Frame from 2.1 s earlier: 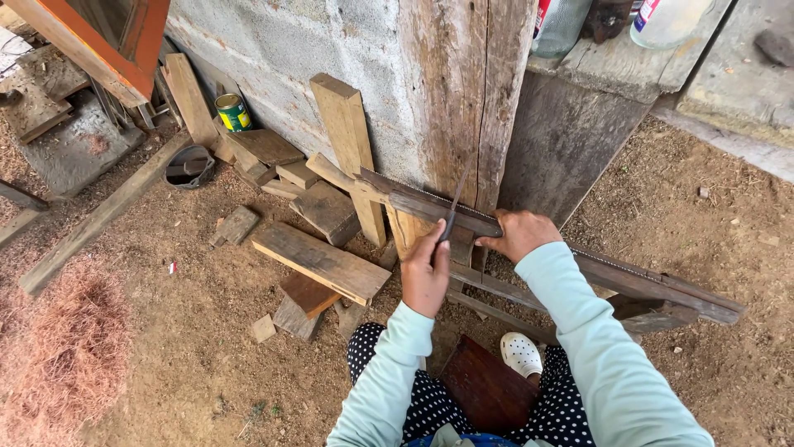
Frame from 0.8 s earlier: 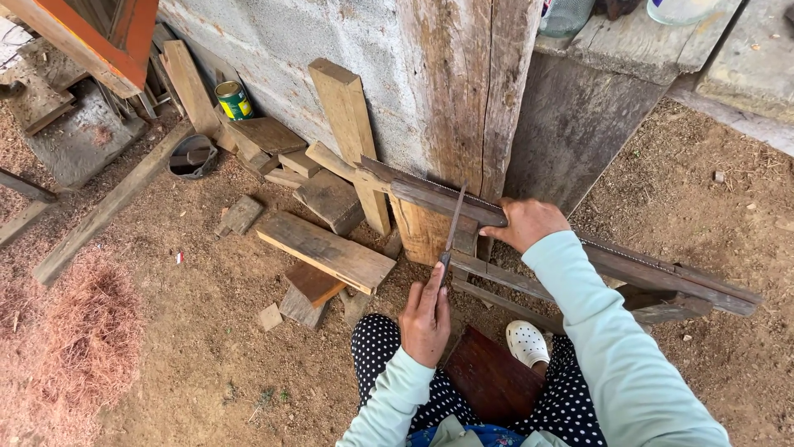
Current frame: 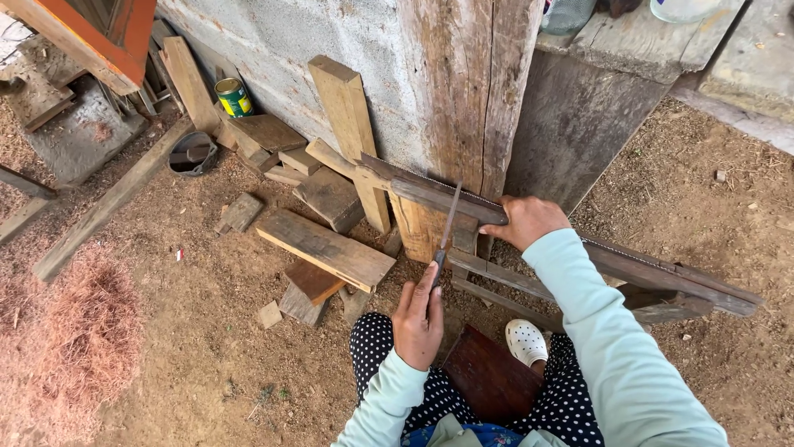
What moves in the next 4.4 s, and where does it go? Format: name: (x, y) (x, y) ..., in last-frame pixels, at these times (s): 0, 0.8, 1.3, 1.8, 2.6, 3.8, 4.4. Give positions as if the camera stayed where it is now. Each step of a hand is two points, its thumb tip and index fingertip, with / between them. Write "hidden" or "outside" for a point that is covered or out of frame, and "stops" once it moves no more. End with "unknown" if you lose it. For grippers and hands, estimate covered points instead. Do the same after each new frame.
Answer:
metal file with dark handle: (448, 228) (445, 189) (444, 231) (458, 193) (434, 236) (438, 234) (450, 196)
left hand: (435, 290)/(431, 263) (443, 230)/(440, 207) (436, 288)/(428, 261) (448, 245)/(446, 221) (428, 295)/(417, 266) (427, 287)/(424, 262) (442, 224)/(441, 205)

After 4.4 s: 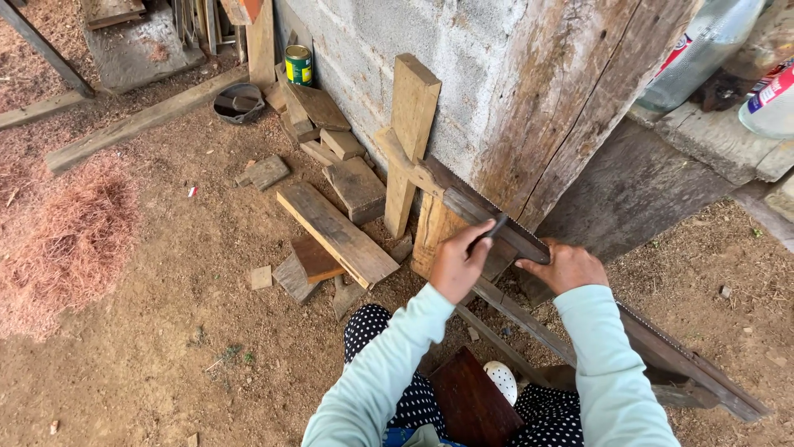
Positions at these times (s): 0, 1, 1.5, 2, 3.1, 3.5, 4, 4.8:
metal file with dark handle: (502, 220) (500, 226) (483, 224) (482, 246) (482, 216) (483, 245) (488, 243) (484, 227)
left hand: (486, 243)/(491, 225) (476, 265)/(482, 245) (461, 264)/(466, 246) (458, 291)/(462, 268) (464, 254)/(467, 233) (456, 293)/(460, 270) (463, 287)/(469, 265) (461, 264)/(464, 243)

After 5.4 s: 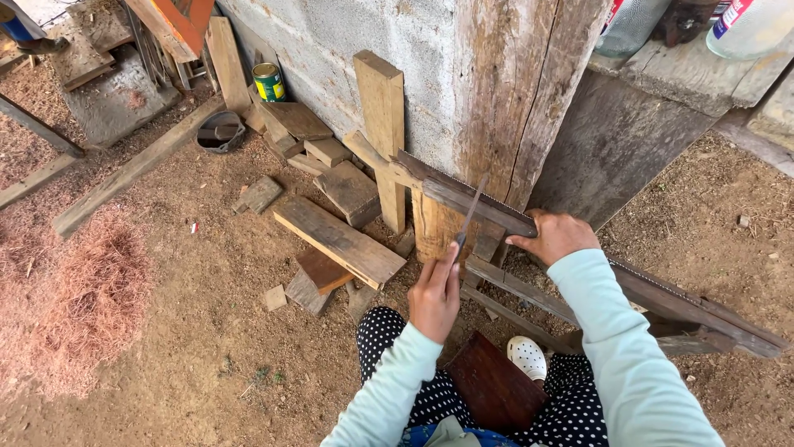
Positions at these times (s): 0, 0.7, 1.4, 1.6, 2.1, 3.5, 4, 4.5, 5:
metal file with dark handle: (469, 217) (453, 223) (459, 232) (456, 231) (460, 231) (455, 219) (457, 232) (463, 193) (453, 230)
left hand: (454, 265)/(455, 244) (437, 275)/(434, 250) (444, 286)/(441, 259) (440, 285)/(439, 260) (443, 285)/(441, 257) (439, 262)/(436, 239) (442, 286)/(440, 260) (454, 223)/(455, 201) (440, 281)/(436, 254)

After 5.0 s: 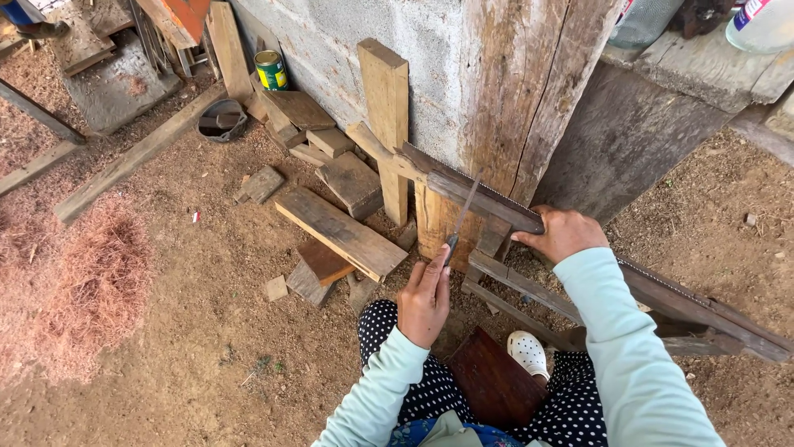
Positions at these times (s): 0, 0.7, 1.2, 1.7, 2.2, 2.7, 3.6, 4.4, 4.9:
metal file with dark handle: (460, 221) (480, 181) (451, 224) (434, 248) (397, 257) (440, 266) (473, 273) (475, 272) (468, 240)
long hand saw in wooden clamp frame: (526, 221) (529, 220) (528, 218) (516, 224) (543, 245) (551, 274) (533, 269) (520, 263) (523, 247)
left hand: (445, 273)/(443, 245) (471, 211)/(473, 191) (437, 269)/(432, 244) (429, 290)/(420, 262) (390, 313)/(377, 286) (420, 326)/(412, 299) (447, 329)/(447, 300) (447, 331)/(453, 308) (446, 295)/(446, 268)
right hand: (512, 240)/(540, 222) (514, 239)/(539, 213) (513, 240)/(543, 218) (516, 250)/(527, 206) (534, 266)/(540, 234) (544, 293)/(545, 256) (508, 279)/(531, 246) (499, 277)/(523, 243) (502, 265)/(527, 232)

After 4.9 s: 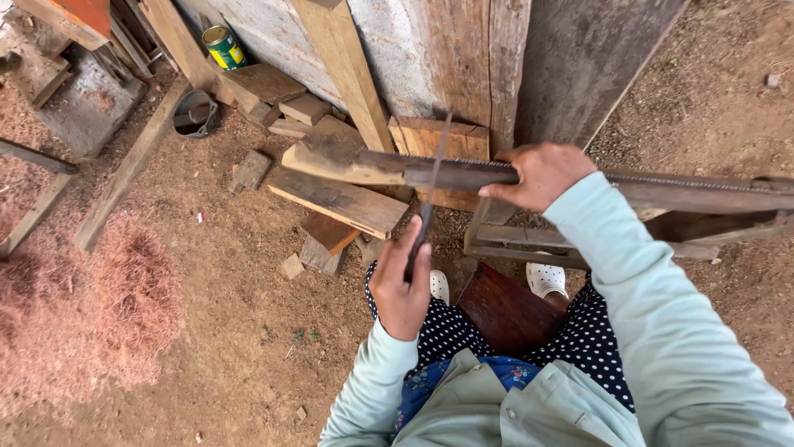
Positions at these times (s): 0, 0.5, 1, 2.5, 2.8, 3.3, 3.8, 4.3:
metal file with dark handle: (433, 184) (444, 195) (454, 163) (457, 151) (433, 175) (442, 189) (443, 189) (453, 153)
left hand: (425, 246)/(416, 219) (434, 263)/(427, 236) (446, 228)/(440, 200) (443, 213)/(439, 185) (418, 243)/(414, 214) (430, 260)/(425, 232) (435, 259)/(429, 229) (445, 217)/(439, 188)

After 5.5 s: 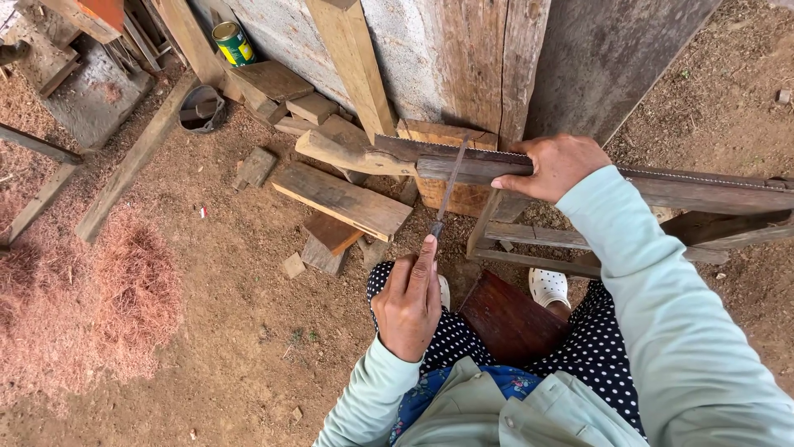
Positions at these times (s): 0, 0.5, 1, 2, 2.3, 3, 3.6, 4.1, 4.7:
metal file with dark handle: (448, 194) (459, 162) (441, 190) (447, 192) (459, 153) (449, 198) (459, 171) (435, 175) (438, 202)
left hand: (432, 265)/(430, 234) (444, 221)/(442, 193) (426, 261)/(422, 232) (433, 264)/(430, 234) (442, 209)/(441, 182) (434, 266)/(432, 236) (447, 238)/(443, 206) (421, 248)/(415, 220) (428, 267)/(421, 239)

